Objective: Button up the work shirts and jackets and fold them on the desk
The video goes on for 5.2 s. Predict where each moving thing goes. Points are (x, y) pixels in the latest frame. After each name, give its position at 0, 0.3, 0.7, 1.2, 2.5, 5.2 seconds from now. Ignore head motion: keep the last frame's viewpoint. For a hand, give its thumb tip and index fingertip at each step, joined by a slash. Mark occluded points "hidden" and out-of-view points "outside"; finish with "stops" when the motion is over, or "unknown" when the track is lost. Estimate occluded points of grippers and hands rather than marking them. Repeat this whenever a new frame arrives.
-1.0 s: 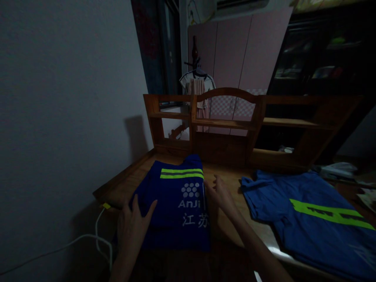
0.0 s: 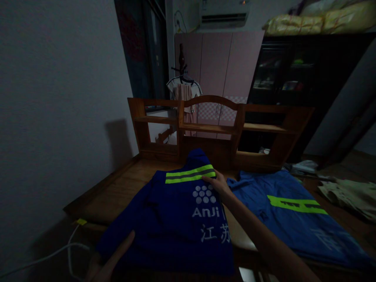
dark blue work jacket with reflective stripes: (179, 218) (268, 193) (300, 216) (293, 218) (287, 214) (287, 214)
left hand: (124, 251)/(127, 234) (213, 218)/(207, 207) (279, 248)/(276, 258) (282, 251)/(275, 272) (259, 190)/(260, 182) (257, 190)/(256, 182)
right hand: (204, 176)/(205, 172) (285, 146)/(279, 144) (310, 186)/(306, 191) (296, 183)/(298, 174) (317, 217)/(323, 203) (330, 215)/(320, 200)

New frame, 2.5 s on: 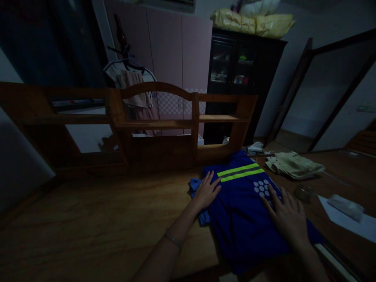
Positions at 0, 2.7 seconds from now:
right hand: (270, 201)/(273, 186) (283, 210)/(272, 194)

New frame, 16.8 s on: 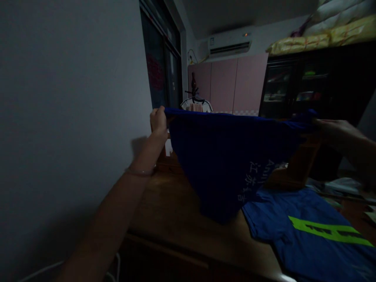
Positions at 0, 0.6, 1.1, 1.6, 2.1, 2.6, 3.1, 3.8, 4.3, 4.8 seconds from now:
dark blue work jacket with reflective stripes: hidden (263, 212) (250, 217) (249, 219) (269, 230) (246, 208) (209, 208) (215, 202) (217, 205) (217, 206)

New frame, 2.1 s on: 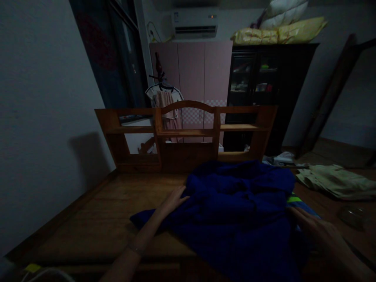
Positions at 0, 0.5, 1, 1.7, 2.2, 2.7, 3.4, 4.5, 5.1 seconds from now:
dark blue work jacket with reflective stripes: (235, 210) (214, 198) (177, 206) (184, 197) (188, 198) stops
left hand: (188, 197)/(188, 189) (143, 179)/(146, 182) (138, 168)/(140, 167) (198, 185)/(193, 189) (196, 194)/(192, 194) (196, 189)/(193, 192) (195, 194)/(192, 195) (197, 187)/(195, 188) (196, 190)/(193, 187)
right hand: (304, 224)/(285, 208) (283, 161)/(273, 153) (219, 179)/(214, 172) (205, 181)/(199, 179) (198, 191)/(199, 194) (198, 190)/(200, 195) (198, 193)/(199, 195) (200, 187)/(201, 193) (199, 189)/(200, 194)

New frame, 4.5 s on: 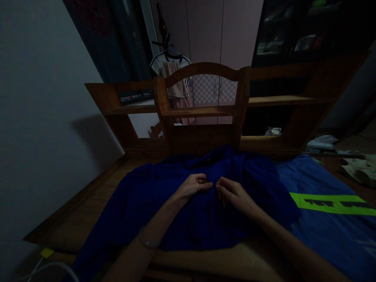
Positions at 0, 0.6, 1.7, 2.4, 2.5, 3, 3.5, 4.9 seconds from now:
right hand: (219, 186)/(219, 193) (217, 189)/(217, 194) (218, 189)/(218, 193) (217, 191)/(216, 195) (217, 190)/(217, 195) (215, 195)/(216, 193) (219, 194)/(216, 194) (218, 190)/(221, 189)

